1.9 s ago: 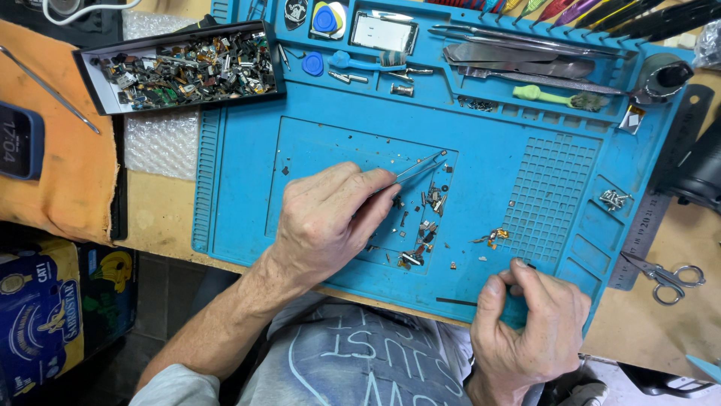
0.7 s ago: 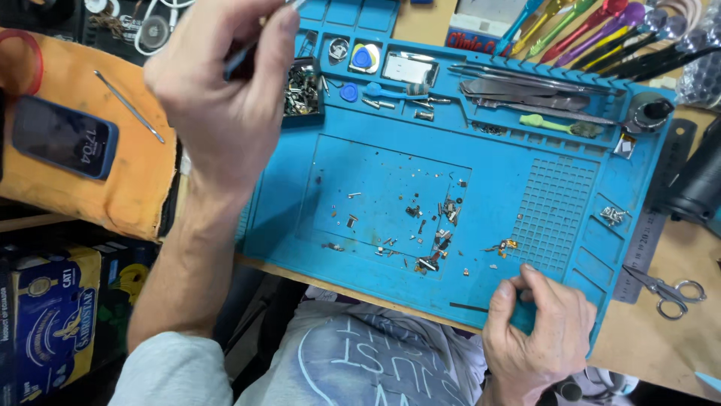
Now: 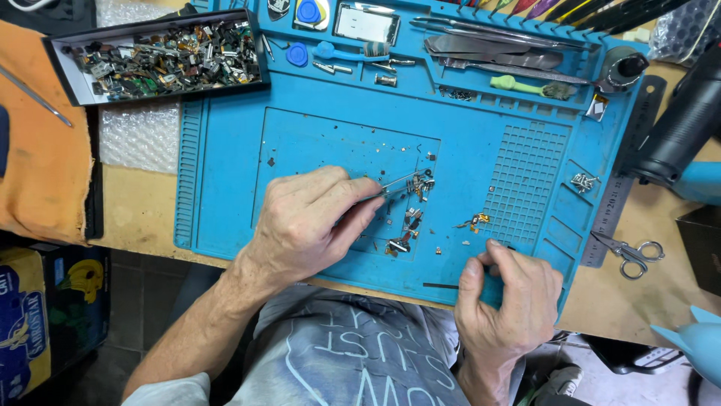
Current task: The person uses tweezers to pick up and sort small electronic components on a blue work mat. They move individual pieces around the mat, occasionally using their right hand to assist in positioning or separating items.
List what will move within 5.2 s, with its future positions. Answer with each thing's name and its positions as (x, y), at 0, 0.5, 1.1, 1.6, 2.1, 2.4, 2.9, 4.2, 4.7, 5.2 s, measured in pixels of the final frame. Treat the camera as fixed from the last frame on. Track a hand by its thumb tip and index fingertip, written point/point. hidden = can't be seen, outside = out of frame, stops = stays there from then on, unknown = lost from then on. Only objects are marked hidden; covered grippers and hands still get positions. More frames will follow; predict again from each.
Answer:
metal tweezers: (379, 189) (375, 188) (163, 104) (250, 210) (243, 189) (289, 208) (306, 197) (268, 199) (293, 235) (307, 244)
thin silver pin: (313, 176) (313, 176) (313, 176) (313, 176) (301, 149) (295, 135) stops
left hand: (377, 194)/(376, 190) (376, 190)/(372, 186) (168, 101)/(157, 100) (248, 213)/(241, 208) (243, 192)/(235, 189) (289, 215)/(281, 207) (305, 199)/(299, 198) (252, 203)/(258, 198) (293, 239)/(287, 234) (304, 251)/(300, 244)
right hand: (482, 254)/(489, 246) (480, 254)/(489, 245) (489, 248)/(498, 233) (488, 244)/(491, 231) (487, 246)/(492, 231) (487, 245)/(493, 233) (483, 245)/(489, 235) (489, 244)/(492, 230) stops

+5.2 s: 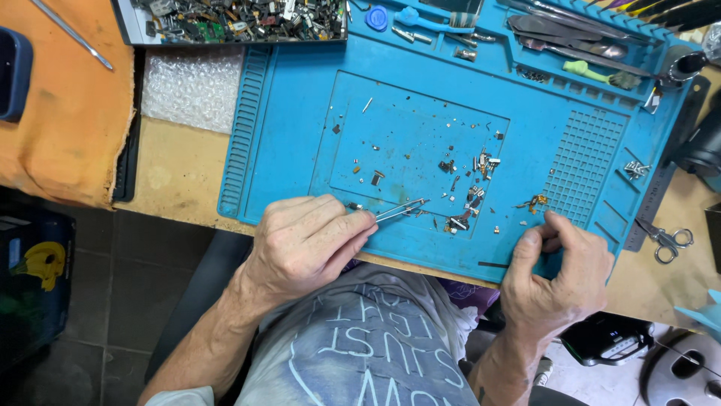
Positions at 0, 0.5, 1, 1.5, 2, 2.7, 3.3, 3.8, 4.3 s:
metal tweezers: (377, 218) (310, 176) (230, 136) (318, 210) (320, 205) (319, 206) (215, 64) (319, 200) (315, 204)
small dark rectangular connector: (376, 178) (376, 178) (376, 178) (376, 178) (372, 177) (368, 176) (265, 21) hidden hidden
left hand: (373, 225)/(370, 218) (302, 182)/(298, 179) (221, 144)/(216, 138) (317, 213)/(311, 210) (316, 209)/(313, 206) (318, 211)/(312, 206) (215, 72)/(211, 67) (320, 205)/(312, 201) (315, 207)/(309, 204)

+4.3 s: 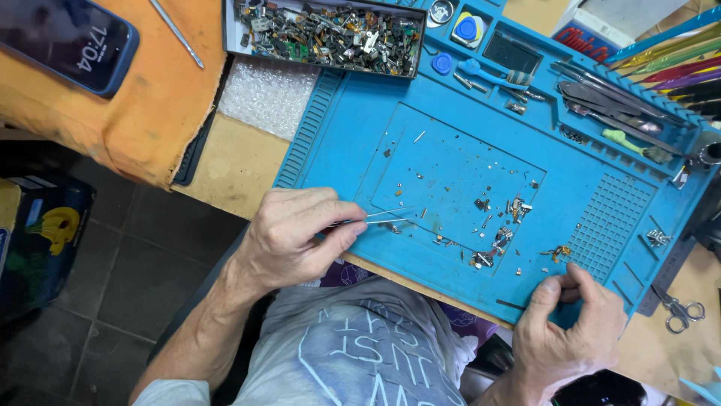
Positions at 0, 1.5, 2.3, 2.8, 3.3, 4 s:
metal tweezers: (366, 219) (351, 211) (339, 203) (346, 220) (354, 219) (313, 107)
left hand: (365, 222)/(360, 218) (348, 215)/(344, 210) (337, 207)/(333, 203) (344, 223)/(340, 216) (352, 220)/(348, 214) (312, 112)/(305, 105)
right hand: (563, 278)/(572, 266) (596, 319)/(638, 309) (593, 316)/(619, 302) (588, 311)/(610, 297) (588, 307)/(610, 293) (582, 310)/(601, 292)

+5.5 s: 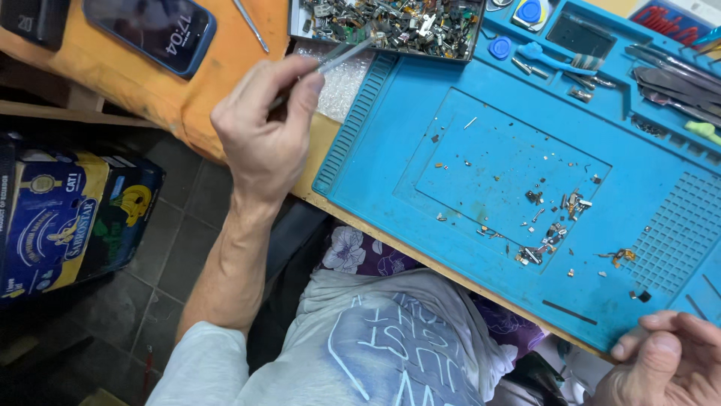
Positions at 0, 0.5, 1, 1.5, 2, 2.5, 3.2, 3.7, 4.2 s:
metal tweezers: (321, 68) (384, 216) (392, 224) (308, 66) (401, 224) (400, 222) (586, 151) (592, 139) (529, 222)
left hand: (318, 73)/(314, 69) (381, 218)/(375, 214) (391, 223)/(387, 220) (306, 76)/(304, 72) (399, 227)/(395, 223) (398, 224)/(395, 221) (578, 150)/(574, 154) (585, 145)/(585, 136) (525, 229)/(522, 219)
right hand: (673, 332)/(680, 323) (675, 348)/(684, 334) (649, 344)/(670, 333) (650, 336)/(666, 319) (645, 341)/(670, 340) (644, 338)/(670, 339) (650, 325)/(662, 332) (645, 332)/(652, 335) (644, 331)/(662, 338)

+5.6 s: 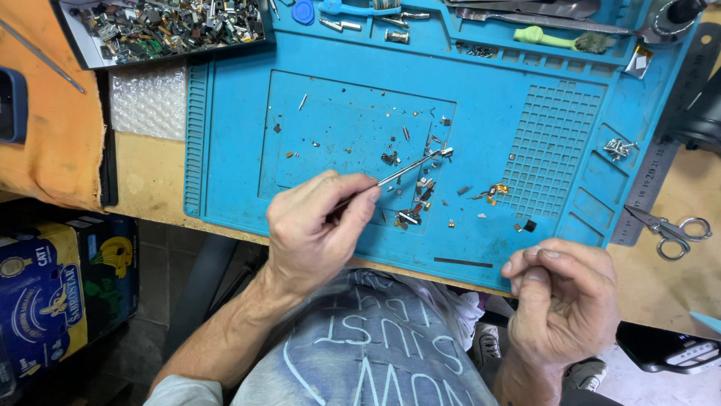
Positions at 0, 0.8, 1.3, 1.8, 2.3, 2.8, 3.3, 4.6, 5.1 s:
metal tweezers: (380, 184) (73, 113) (255, 153) (124, 103) (311, 184) (353, 165) (287, 149) (296, 213) (293, 213)
left hand: (374, 188)/(374, 188) (63, 118)/(67, 119) (255, 157)/(250, 155) (122, 111)/(120, 107) (312, 192)/(304, 183) (350, 169)/(348, 163) (280, 158)/(278, 155) (293, 215)/(290, 213) (290, 215)/(286, 212)

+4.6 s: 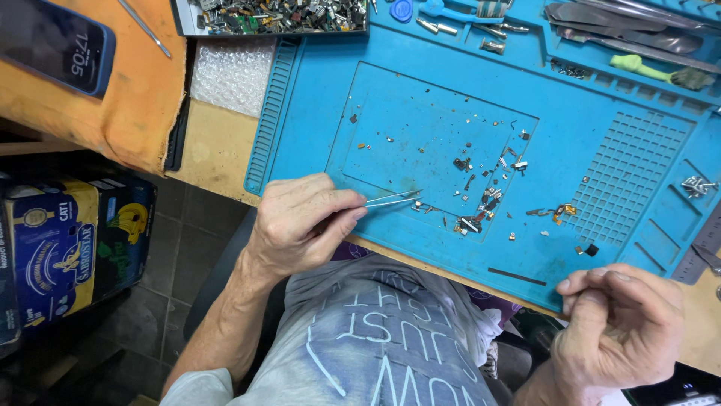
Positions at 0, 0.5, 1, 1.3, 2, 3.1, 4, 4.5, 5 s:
metal tweezers: (367, 203) (363, 203) (239, 73) (330, 148) (405, 207) (420, 202) (403, 189) (402, 180) (445, 148)
small black component: (462, 165) (462, 165) (462, 165) (462, 165) (462, 165) (462, 165) (462, 165) (461, 163) (517, 140)
left hand: (365, 205)/(361, 202) (360, 204)/(357, 201) (231, 77)/(230, 80) (329, 154)/(323, 148) (402, 209)/(397, 209) (415, 208)/(408, 203) (401, 193)/(396, 188) (397, 183)/(393, 182) (440, 153)/(432, 151)

